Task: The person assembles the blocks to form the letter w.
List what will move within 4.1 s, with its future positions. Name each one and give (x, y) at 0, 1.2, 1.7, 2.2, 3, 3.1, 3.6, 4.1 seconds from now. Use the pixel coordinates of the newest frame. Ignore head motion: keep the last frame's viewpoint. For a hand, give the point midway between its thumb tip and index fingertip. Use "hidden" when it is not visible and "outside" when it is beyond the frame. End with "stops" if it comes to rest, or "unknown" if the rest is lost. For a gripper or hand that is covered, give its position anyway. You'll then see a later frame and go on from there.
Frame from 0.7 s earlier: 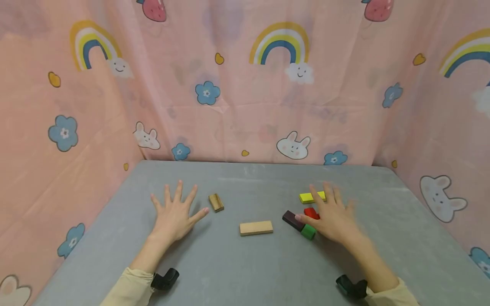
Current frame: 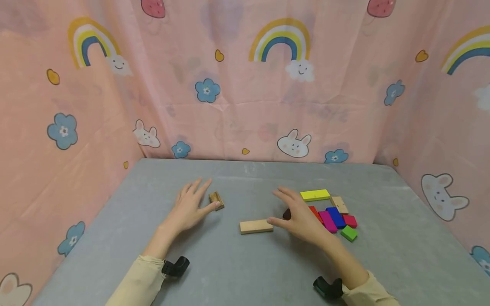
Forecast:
long plain wooden block: (256, 227) (256, 226) (255, 228) (252, 228) (247, 228) (245, 227) (238, 223) (231, 220)
right hand: (277, 205) (271, 223) (272, 228) (269, 230) (262, 232) (261, 231) (254, 227) (245, 227)

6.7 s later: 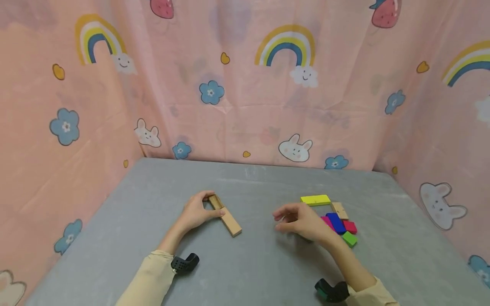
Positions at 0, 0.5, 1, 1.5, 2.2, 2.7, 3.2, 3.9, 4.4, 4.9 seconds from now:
dark green square block: (309, 235) (309, 235) (307, 235) (308, 237) (307, 240) (306, 237) (292, 229) (251, 229) (247, 235) (247, 235)
right hand: (281, 221) (314, 228) (316, 231) (316, 234) (315, 236) (314, 236) (300, 228) (260, 228) (256, 235) (256, 235)

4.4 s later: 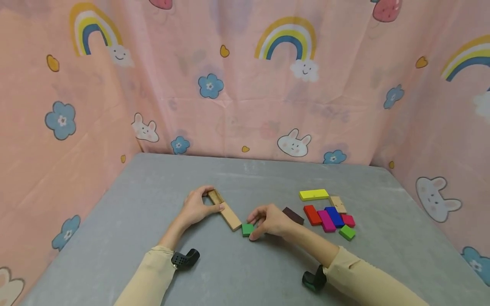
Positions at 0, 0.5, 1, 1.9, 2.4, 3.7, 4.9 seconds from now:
right hand: (257, 230) (257, 230) (256, 230) (256, 230) (257, 221) (298, 216) (298, 217)

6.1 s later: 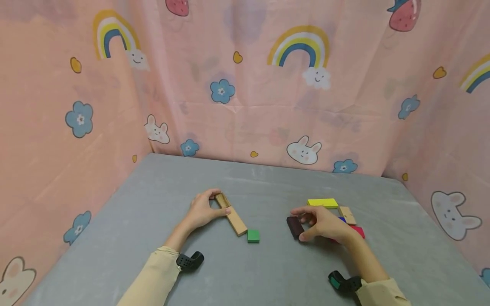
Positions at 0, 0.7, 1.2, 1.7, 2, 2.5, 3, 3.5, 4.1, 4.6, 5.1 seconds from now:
dark brown block: (295, 227) (291, 215) (282, 215) (264, 218) (262, 220) stops
right hand: (301, 224) (297, 212) (287, 211) (270, 215) (271, 218) stops

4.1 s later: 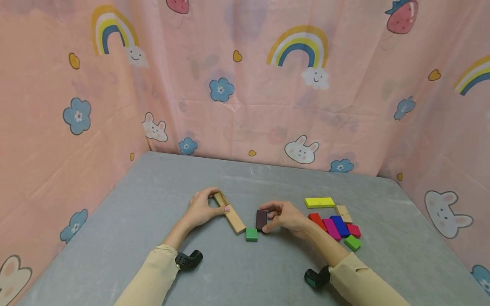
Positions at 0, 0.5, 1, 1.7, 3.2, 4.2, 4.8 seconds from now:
red rectangular block: (317, 221) (317, 221) (317, 221) (317, 221) (317, 222) (312, 216) (275, 199)
right hand: (268, 218) (268, 218) (268, 218) (293, 208) (321, 220) (314, 213) (278, 196)

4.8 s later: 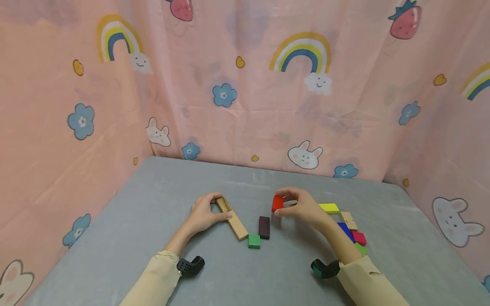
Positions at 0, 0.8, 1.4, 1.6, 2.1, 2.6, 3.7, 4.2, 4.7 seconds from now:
red rectangular block: (278, 204) (265, 208) stops
right hand: (281, 202) (271, 205) (274, 204) (274, 204) (274, 205) (274, 205) (351, 227) (368, 245) (368, 246)

